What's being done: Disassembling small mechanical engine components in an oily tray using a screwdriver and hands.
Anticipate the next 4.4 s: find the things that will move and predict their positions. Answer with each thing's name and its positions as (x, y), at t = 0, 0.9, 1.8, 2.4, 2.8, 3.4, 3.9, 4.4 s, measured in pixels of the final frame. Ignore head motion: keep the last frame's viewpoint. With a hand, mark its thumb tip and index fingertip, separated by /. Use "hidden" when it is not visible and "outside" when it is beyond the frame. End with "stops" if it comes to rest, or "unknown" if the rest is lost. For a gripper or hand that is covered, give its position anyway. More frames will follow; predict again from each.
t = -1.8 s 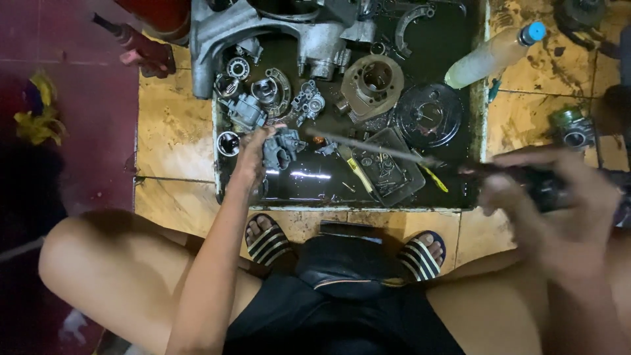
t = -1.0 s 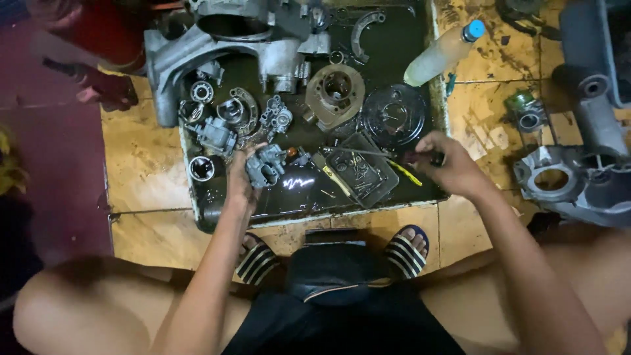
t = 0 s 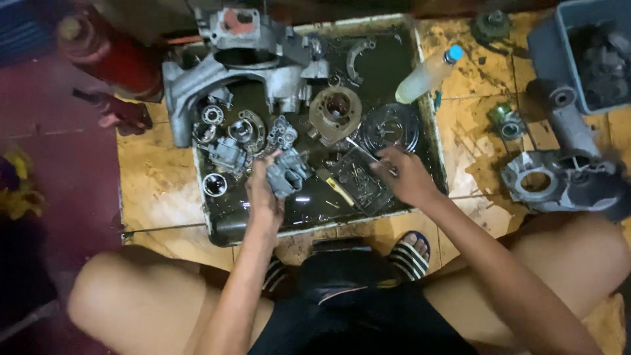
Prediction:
long screwdriver with dark red handle: (380, 164) (380, 164) (380, 164) (380, 164) (380, 164) (380, 164) (380, 164) (392, 170)
grey metal carburetor body: (287, 174) (326, 177) (320, 174) (320, 173) (322, 167) (311, 167) (301, 162) (300, 163)
left hand: (269, 162)/(278, 157) (318, 151)/(320, 146) (313, 151)/(318, 142) (338, 173)/(331, 147) (351, 178)/(305, 135) (289, 153)/(310, 141) (278, 144)/(300, 144) (276, 145)/(308, 142)
right hand: (374, 171)/(375, 160) (358, 169)/(356, 168) (349, 172)/(340, 161) (350, 175)/(339, 163) (353, 175)/(344, 160) (398, 136)/(401, 131) (415, 199)/(411, 179) (403, 193)/(407, 175)

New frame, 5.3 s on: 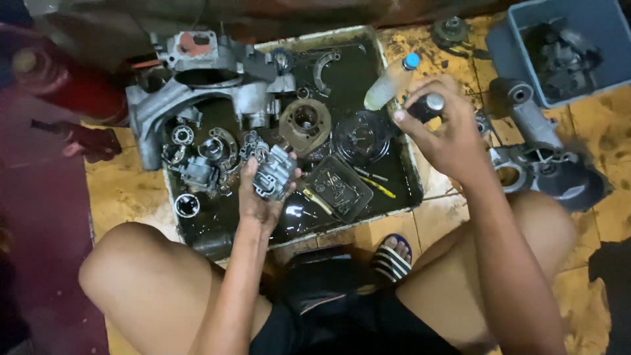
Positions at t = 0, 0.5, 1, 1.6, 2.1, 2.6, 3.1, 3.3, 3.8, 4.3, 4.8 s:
long screwdriver with dark red handle: (412, 114) (386, 149) (384, 130) (369, 150) (367, 144) (358, 139) (348, 146) (332, 156) (320, 162) (320, 159) (304, 181)
grey metal carburetor body: (274, 173) (284, 174) (278, 173) (289, 179) (288, 178) (287, 176) (279, 173) (275, 172) (274, 171) (269, 171) (265, 175)
left hand: (251, 158)/(278, 150) (277, 163)/(268, 153) (267, 159)/(268, 159) (286, 165)/(281, 163) (286, 165)/(278, 163) (282, 164)/(275, 162) (269, 159)/(272, 157) (264, 159)/(267, 153) (262, 158)/(262, 153) (254, 161)/(259, 155) (260, 163)/(256, 156)
right hand: (397, 115)/(407, 107) (431, 182)/(485, 155) (530, 142)/(533, 106) (547, 144)/(497, 105) (507, 111)/(451, 99) (498, 112)/(451, 87) (492, 135)/(440, 105) (468, 146)/(423, 110) (433, 158)/(393, 129) (388, 148)/(405, 111) (379, 169)/(397, 141)

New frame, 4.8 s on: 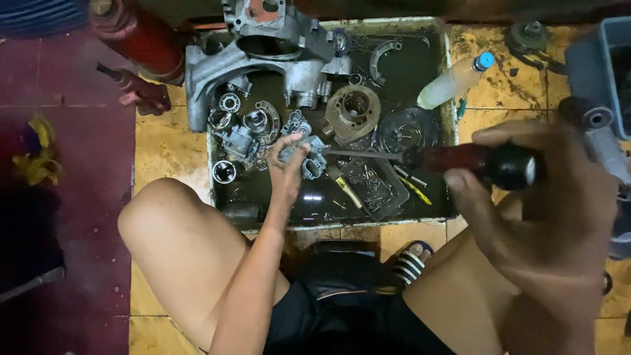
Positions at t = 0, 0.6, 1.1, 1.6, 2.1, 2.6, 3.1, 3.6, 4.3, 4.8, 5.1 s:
long screwdriver with dark red handle: (424, 159) (443, 156) (447, 146) (446, 143) (449, 139) (441, 148) (441, 159) (443, 157) (441, 160) (440, 160) (447, 157)
right hand: (454, 168)/(485, 141) (507, 135)/(519, 147) (543, 118)/(535, 141) (544, 116)/(534, 134) (551, 105)/(540, 135) (526, 127)/(533, 144) (518, 148)/(539, 136) (508, 145)/(547, 135) (503, 161)/(523, 140) (485, 155)/(527, 138) (472, 161)/(535, 125)

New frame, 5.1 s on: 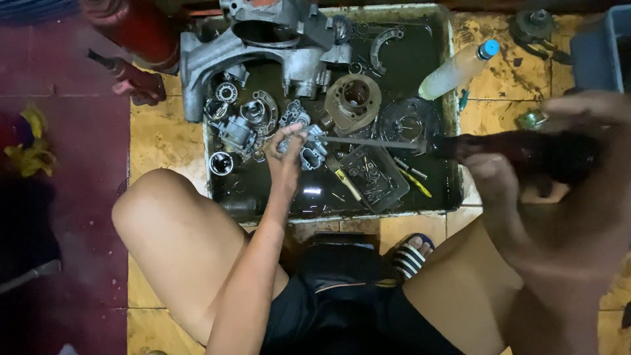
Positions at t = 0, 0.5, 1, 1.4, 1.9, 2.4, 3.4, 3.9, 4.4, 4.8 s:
long screwdriver with dark red handle: (454, 148) (447, 153) (445, 152) (445, 157) (448, 154) (451, 154) (447, 161) (478, 130) (455, 154) (417, 176)
grey metal carburetor body: (310, 147) (310, 149) (310, 149) (309, 149) (309, 150) (311, 149) (309, 149) (302, 150) (298, 161) (302, 166)
left hand: (304, 134)/(303, 126) (303, 134)/(303, 127) (303, 135)/(304, 127) (302, 135)/(303, 127) (302, 136)/(303, 128) (303, 135)/(303, 128) (301, 135)/(303, 128) (291, 135)/(293, 131) (282, 144)/(287, 141) (288, 147)/(292, 147)
right hand: (481, 152)/(549, 113) (502, 149)/(538, 125) (507, 152)/(543, 116) (485, 162)/(547, 119) (485, 174)/(532, 118) (479, 168)/(550, 105) (472, 177)/(518, 126) (531, 140)/(560, 118) (480, 162)/(486, 162) (436, 205)/(443, 195)

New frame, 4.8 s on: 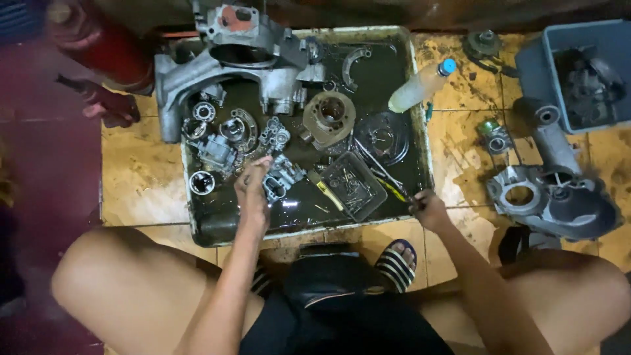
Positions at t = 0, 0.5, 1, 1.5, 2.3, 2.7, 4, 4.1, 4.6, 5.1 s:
long screwdriver with dark red handle: (390, 180) (390, 166) stops
grey metal carburetor body: (282, 177) (303, 186) (306, 180) (306, 183) (303, 187) (301, 189) (299, 184) (300, 183) (305, 186) (308, 187)
left hand: (267, 160)/(271, 160) (306, 171)/(297, 157) (314, 167)/(300, 159) (317, 174)/(302, 164) (320, 183)/(302, 167) (320, 186)/(303, 168) (317, 177)/(291, 158) (319, 177)/(293, 159) (325, 184)/(300, 165) (327, 184)/(303, 169)
right hand: (410, 207)/(415, 196) (349, 201)/(346, 179) (322, 177)/(330, 176) (329, 188)/(332, 182) (324, 191)/(326, 194) (324, 193)/(320, 191) (335, 194)/(333, 182) (343, 198)/(332, 182) (336, 198)/(336, 182) (334, 197)/(337, 186)

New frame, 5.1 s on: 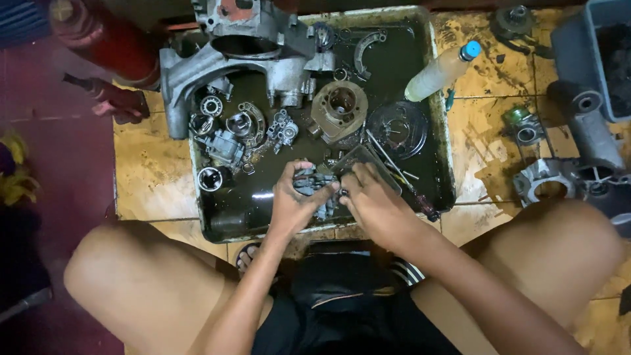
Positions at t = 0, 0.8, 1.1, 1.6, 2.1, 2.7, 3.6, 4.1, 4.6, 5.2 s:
right hand: (343, 200)/(347, 187) (358, 205)/(347, 189) (356, 201)/(343, 185) (350, 203)/(344, 185) (345, 195)/(348, 190) (343, 194)/(343, 188) (341, 193)/(343, 184) (344, 192)/(345, 186) (338, 188)/(339, 190) (342, 189)/(335, 183)

